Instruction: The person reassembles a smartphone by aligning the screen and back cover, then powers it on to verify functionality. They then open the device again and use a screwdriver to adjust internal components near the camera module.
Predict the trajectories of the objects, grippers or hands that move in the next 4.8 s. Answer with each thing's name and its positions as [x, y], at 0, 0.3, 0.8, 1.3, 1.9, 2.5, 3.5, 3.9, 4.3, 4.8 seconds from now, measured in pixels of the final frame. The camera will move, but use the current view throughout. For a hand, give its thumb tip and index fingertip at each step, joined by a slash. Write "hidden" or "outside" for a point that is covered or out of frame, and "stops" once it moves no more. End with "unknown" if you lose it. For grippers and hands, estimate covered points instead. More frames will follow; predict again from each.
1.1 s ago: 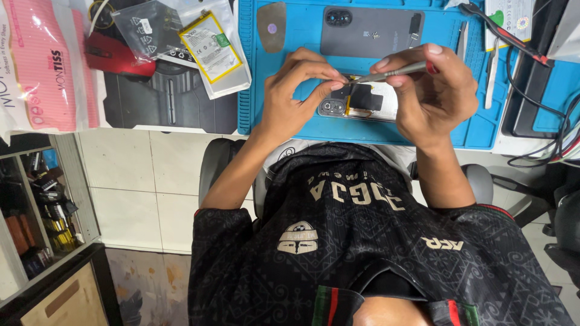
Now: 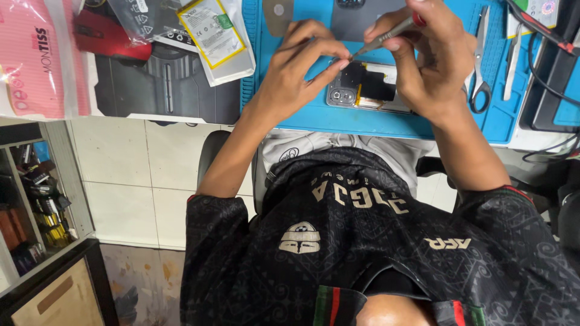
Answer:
gray precision screwdriver with red cap: [387, 37] [386, 50] [354, 80] [351, 86] [349, 89] [348, 91] [346, 91] [345, 92] [335, 94] [466, 52]
left hand: [346, 64]/[341, 54] [348, 75]/[341, 64] [339, 90]/[339, 72] [338, 123]/[347, 61] [339, 121]/[346, 67] [339, 123]/[345, 72] [339, 121]/[345, 69] [340, 122]/[344, 69] [330, 109]/[339, 72] [376, 30]/[374, 18]
right hand: [390, 33]/outside [388, 42]/[407, 11] [359, 79]/[346, 58] [355, 82]/[341, 65] [351, 93]/[347, 74] [344, 103]/[340, 85] [345, 105]/[339, 85] [348, 95]/[338, 87] [335, 97]/[323, 87] [480, 47]/[516, 16]

